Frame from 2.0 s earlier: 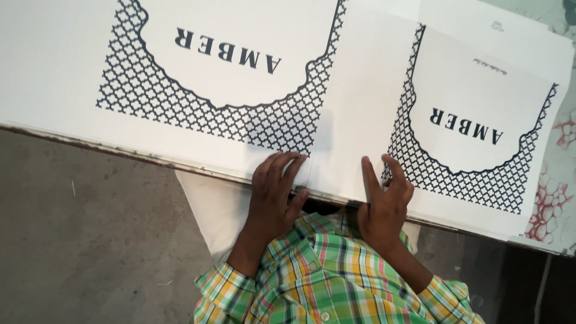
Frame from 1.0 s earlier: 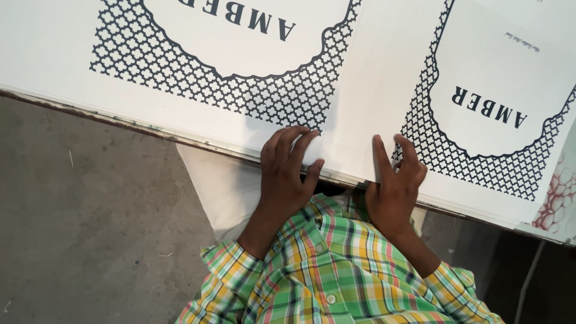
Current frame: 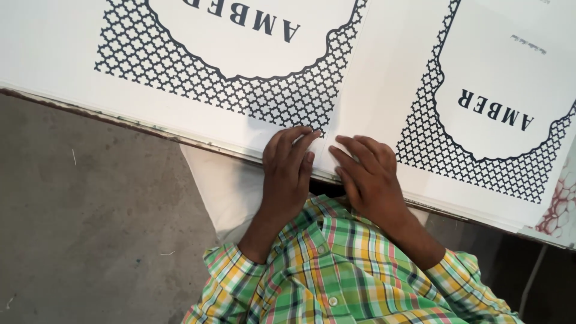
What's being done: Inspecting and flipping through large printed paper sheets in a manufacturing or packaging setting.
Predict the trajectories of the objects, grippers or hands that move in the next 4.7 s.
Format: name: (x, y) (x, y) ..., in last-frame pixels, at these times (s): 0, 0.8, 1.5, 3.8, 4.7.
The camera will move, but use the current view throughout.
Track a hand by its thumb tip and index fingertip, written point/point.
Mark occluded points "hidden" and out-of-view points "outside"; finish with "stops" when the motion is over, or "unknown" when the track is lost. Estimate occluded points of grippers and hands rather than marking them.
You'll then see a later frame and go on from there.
left hand: (311, 154)/(317, 134) (324, 162)/(322, 134) (325, 163)/(322, 134) (331, 155)/(316, 115) (318, 148)/(324, 117)
right hand: (341, 170)/(332, 149) outside (360, 9)/outside (320, 132)/(367, 62) outside

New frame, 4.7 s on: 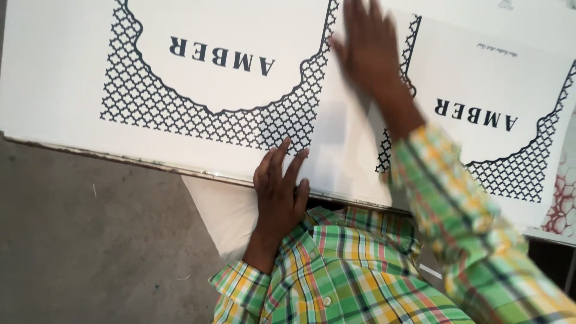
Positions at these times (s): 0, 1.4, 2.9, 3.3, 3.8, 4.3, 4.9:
white AMBER printed sheet: hidden hidden (222, 65) (223, 59) (222, 53) stops
left hand: (304, 180)/(305, 152) (211, 127)/(202, 127) (329, 174)/(323, 144) (333, 180)/(319, 147) (348, 158)/(338, 122) (359, 170)/(335, 123) (303, 148)/(287, 120)

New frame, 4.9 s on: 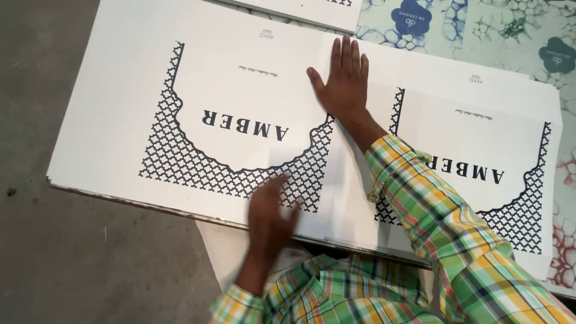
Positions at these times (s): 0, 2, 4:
white AMBER printed sheet: hidden (486, 76) (412, 184)
left hand: (303, 200)/(288, 175) (304, 206)/(292, 185) (321, 253)/(329, 266)
right hand: (310, 71)/(340, 39) (540, 154)/(531, 132) unknown

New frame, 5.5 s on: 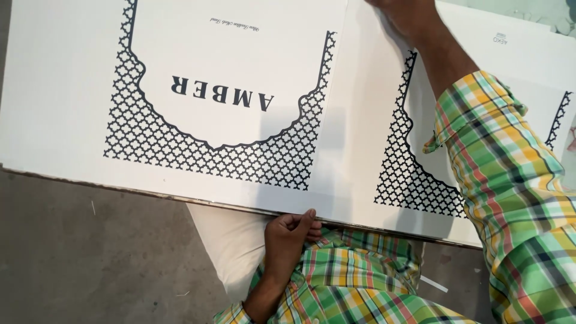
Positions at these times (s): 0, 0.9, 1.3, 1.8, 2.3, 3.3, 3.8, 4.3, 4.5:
white AMBER printed sheet: (441, 135) (450, 140) (472, 132) (526, 205) stops
left hand: (311, 212)/(316, 223) (313, 212)/(312, 231) (318, 209)/(315, 197) (317, 210)/(325, 181) (310, 201)/(308, 185) (315, 199)/(315, 186) (242, 155)/(240, 145) (236, 153)/(236, 149) (235, 154)/(234, 149)

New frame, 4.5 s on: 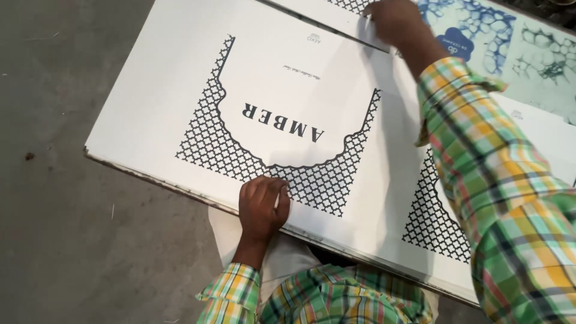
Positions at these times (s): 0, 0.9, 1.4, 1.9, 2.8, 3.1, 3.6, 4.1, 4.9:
white AMBER printed sheet: (337, 13) outside (307, 104) (282, 113) stops
left hand: (283, 188)/(284, 183) (284, 181)/(285, 177) (290, 184)/(278, 166) (275, 178)/(280, 175) (323, 193)/(333, 183) (320, 192)/(330, 184) stops
right hand: (374, 28)/(369, 13) (367, 6)/outside (343, 223)/(328, 197) (350, 223)/(343, 213) (377, 173)/(374, 168) stops

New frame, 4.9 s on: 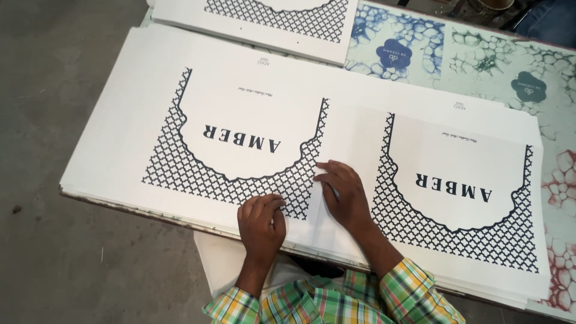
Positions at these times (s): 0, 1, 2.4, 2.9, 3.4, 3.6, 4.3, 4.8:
white AMBER printed sheet: hidden hidden hidden hidden (470, 148) (464, 170) (424, 179) (420, 180)
left hand: (276, 209)/(282, 203) (276, 213)/(281, 207) (270, 213)/(273, 209) (275, 214)/(278, 210) (279, 216)/(282, 212) (280, 220)/(283, 213) (306, 236)/(284, 206) (305, 234)/(285, 205)

